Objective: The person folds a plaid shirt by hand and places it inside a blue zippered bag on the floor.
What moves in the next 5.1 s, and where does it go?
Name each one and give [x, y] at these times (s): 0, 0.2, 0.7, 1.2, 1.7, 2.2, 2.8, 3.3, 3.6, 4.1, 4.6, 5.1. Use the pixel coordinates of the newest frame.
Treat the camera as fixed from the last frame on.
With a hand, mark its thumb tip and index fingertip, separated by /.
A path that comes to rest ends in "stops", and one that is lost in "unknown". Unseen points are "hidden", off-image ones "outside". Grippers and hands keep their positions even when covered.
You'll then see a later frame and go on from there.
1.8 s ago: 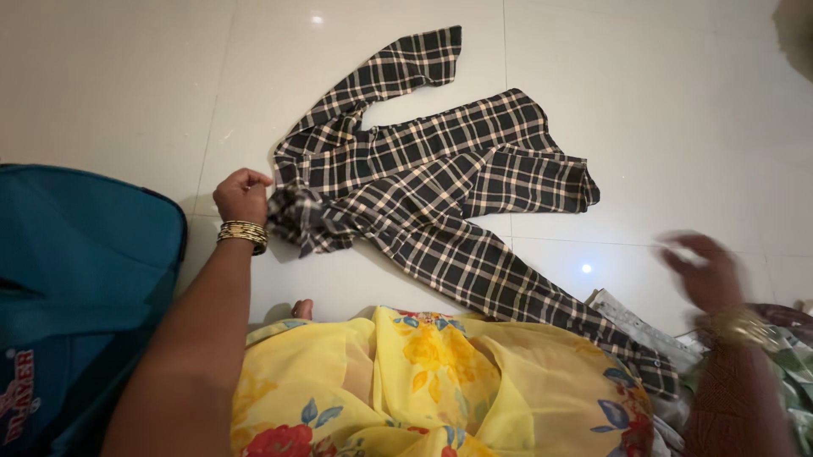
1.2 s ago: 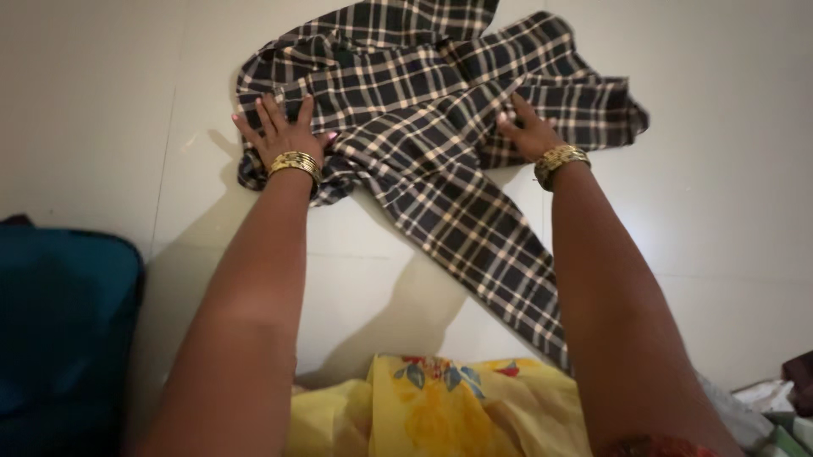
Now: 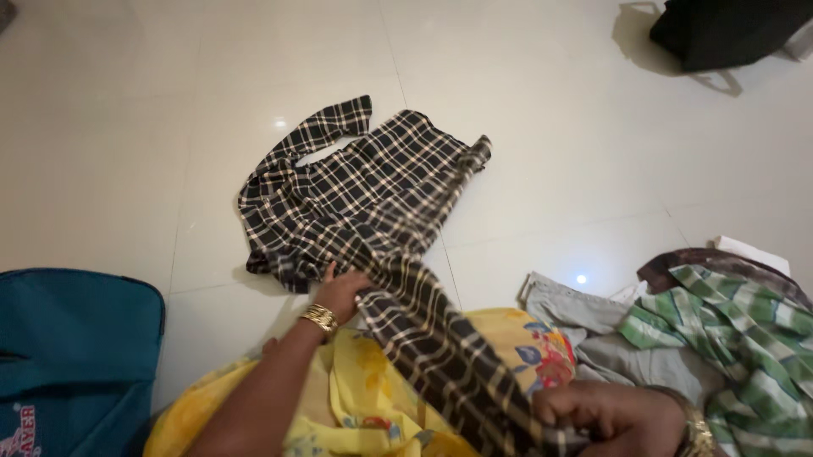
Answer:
black plaid shirt: [366, 209] [371, 233] [371, 262] [368, 245] [340, 225] [329, 226] [331, 204] [338, 199] stops
left hand: [361, 297]/[372, 288] [319, 339]/[348, 330] [318, 350]/[310, 340] [251, 276]/[218, 273] [225, 194]/[197, 190] [192, 171]/[189, 172] [162, 167]/[162, 171] [229, 189]/[203, 168] [244, 196]/[224, 170] [299, 343]/[328, 302] [282, 238]/[278, 247] [234, 197]/[218, 178]
right hand: outside/[552, 423] outside/[534, 446] outside [471, 231]/[474, 229] [418, 122]/[424, 115] [418, 88]/[426, 90] [447, 66]/[451, 62] [451, 220]/[455, 189] [446, 219]/[456, 190] [354, 164]/[364, 141] [401, 138]/[410, 126] [413, 220]/[424, 188]

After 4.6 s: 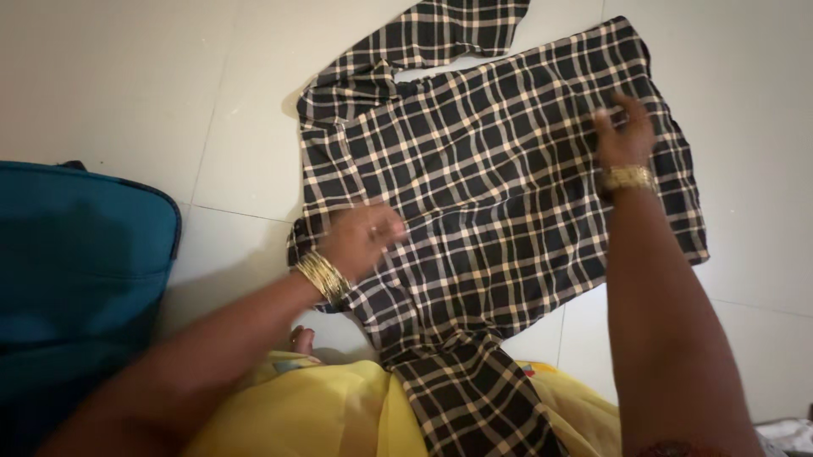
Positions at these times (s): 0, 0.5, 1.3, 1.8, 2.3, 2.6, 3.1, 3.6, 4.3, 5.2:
black plaid shirt: [489, 197] [479, 187] [484, 207] [502, 204] [504, 199] [496, 181] [491, 184] [471, 190] [469, 168] [473, 183]
left hand: [403, 232]/[393, 235] [347, 145]/[330, 110] [373, 307]/[384, 299] [353, 190]/[349, 191] [376, 114]/[362, 87] [345, 70]/[346, 70] [373, 86]/[361, 70] [364, 275]/[359, 203] [350, 246]/[350, 159] [387, 297]/[380, 233]
right hand: [594, 108]/[612, 91] [567, 235]/[596, 190] [653, 249]/[678, 240] [524, 253]/[547, 179] [517, 285]/[528, 196] [513, 282]/[526, 191] [513, 280]/[522, 191] [530, 202]/[535, 170] [547, 169]/[566, 133] [667, 248]/[670, 244]

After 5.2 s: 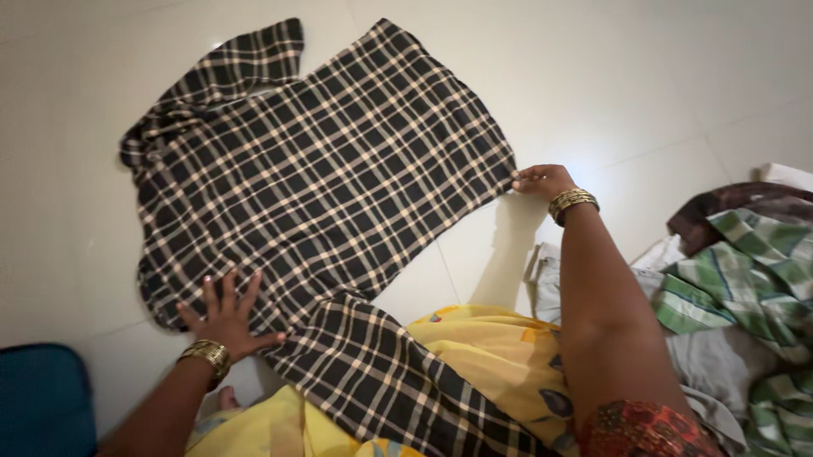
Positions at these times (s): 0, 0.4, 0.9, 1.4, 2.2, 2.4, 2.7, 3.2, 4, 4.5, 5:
black plaid shirt: [324, 190] [340, 175] [349, 188] [328, 230] [336, 203] [343, 182] [340, 177] [343, 181] [346, 198] [337, 204] [324, 219]
left hand: [285, 335]/[255, 274] [281, 330]/[254, 260] [189, 296]/[178, 284] [252, 366]/[253, 311] [236, 300]/[237, 302] [247, 304]/[238, 304] [223, 276]/[224, 280] [211, 273]/[209, 276] [241, 330]/[228, 310] [238, 321]/[223, 308] [227, 334]/[215, 323]
right hand: [514, 184]/[517, 180] [524, 194]/[540, 178] [610, 392]/[604, 365] outside [616, 152]/[568, 137] [594, 176]/[580, 174] [529, 202]/[531, 206] [543, 187]/[538, 190] [546, 211]/[548, 208] [380, 303]/[397, 305] [384, 312]/[381, 316]

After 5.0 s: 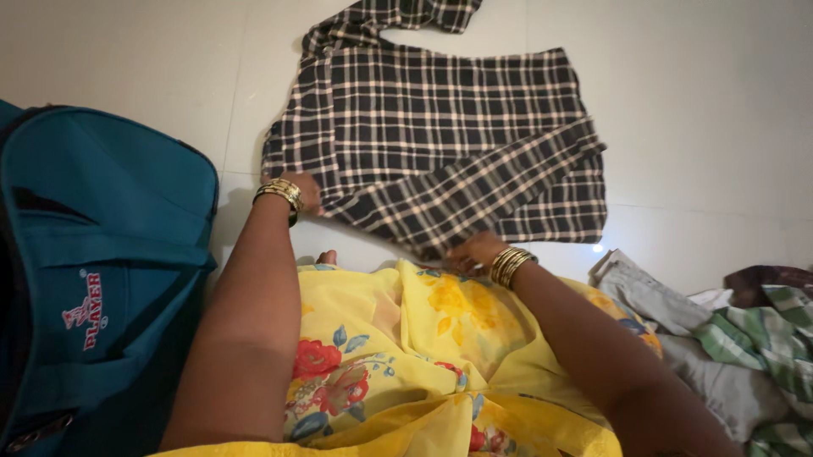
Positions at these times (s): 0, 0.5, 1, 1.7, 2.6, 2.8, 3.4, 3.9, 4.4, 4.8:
black plaid shirt: [438, 146] [433, 142] [445, 152] [454, 167] [435, 160] [444, 145] [463, 152] [463, 152] [454, 167] [445, 166]
left hand: [324, 213]/[316, 203] [335, 216]/[325, 209] [334, 221]/[325, 214] [325, 121]/[316, 114] [344, 146]/[337, 111] [346, 143]/[339, 109] [344, 147]/[331, 115] [340, 152]/[326, 122] [334, 152]/[312, 121] [308, 110]/[298, 126]
right hand: [458, 244]/[451, 248] [452, 254]/[445, 221] [476, 227]/[482, 193] [475, 127]/[478, 126] outside outside [543, 143]/[542, 123] [586, 86]/[581, 96] [581, 146]/[590, 141] [571, 165]/[578, 150]

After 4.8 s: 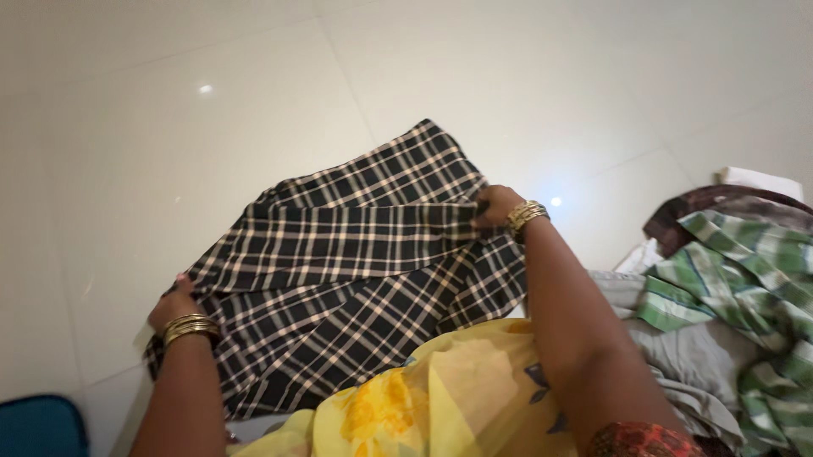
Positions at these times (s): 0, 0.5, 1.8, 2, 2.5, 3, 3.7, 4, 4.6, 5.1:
black plaid shirt: [349, 273] [336, 268] [344, 256] [349, 252] [354, 246] [350, 244] [337, 236] [324, 230] [321, 219] [342, 220]
left hand: [182, 277]/[181, 293] [137, 290]/[151, 284] [164, 277]/[141, 275] [129, 259]/[127, 268] [224, 188]/[220, 181] [198, 201]/[167, 171] [242, 299]/[199, 265] [233, 287]/[196, 249] [308, 334]/[301, 311] [314, 333]/[308, 318]
right hand: [469, 226]/[471, 203] [450, 173]/[453, 155] [391, 175]/[396, 149] [402, 245]/[401, 199] [406, 243]/[409, 198] [403, 241]/[411, 194] [404, 224]/[414, 180] [399, 223]/[407, 178] [537, 236]/[540, 228] [509, 257]/[515, 235]

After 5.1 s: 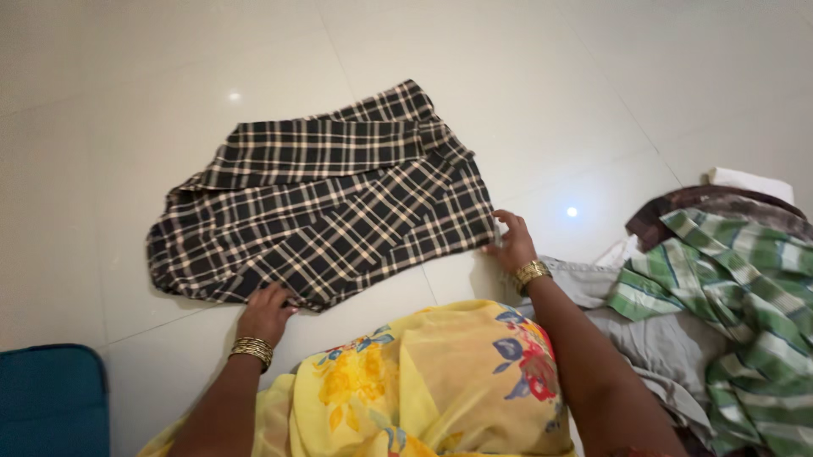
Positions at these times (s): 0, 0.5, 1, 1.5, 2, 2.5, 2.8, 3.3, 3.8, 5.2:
black plaid shirt: [324, 203] [342, 240] [340, 272] [330, 270] [326, 255] [318, 260] [315, 278] [309, 260] [341, 255] [321, 281]
left hand: [293, 310]/[289, 296] [296, 348]/[296, 338] [277, 337]/[261, 324] [252, 324]/[241, 320] [226, 240]/[203, 224] [190, 258]/[189, 254] [223, 329]/[223, 313] [309, 296]/[289, 256] [305, 271]/[291, 235] [182, 324]/[181, 328]
right hand: [487, 246]/[494, 224] [531, 264]/[524, 257] [473, 229]/[494, 211] [479, 219]/[484, 204] [417, 159]/[398, 140] [430, 155]/[428, 160] [463, 209]/[451, 206] [328, 262]/[321, 224] [436, 195]/[449, 179] [207, 318]/[207, 309]

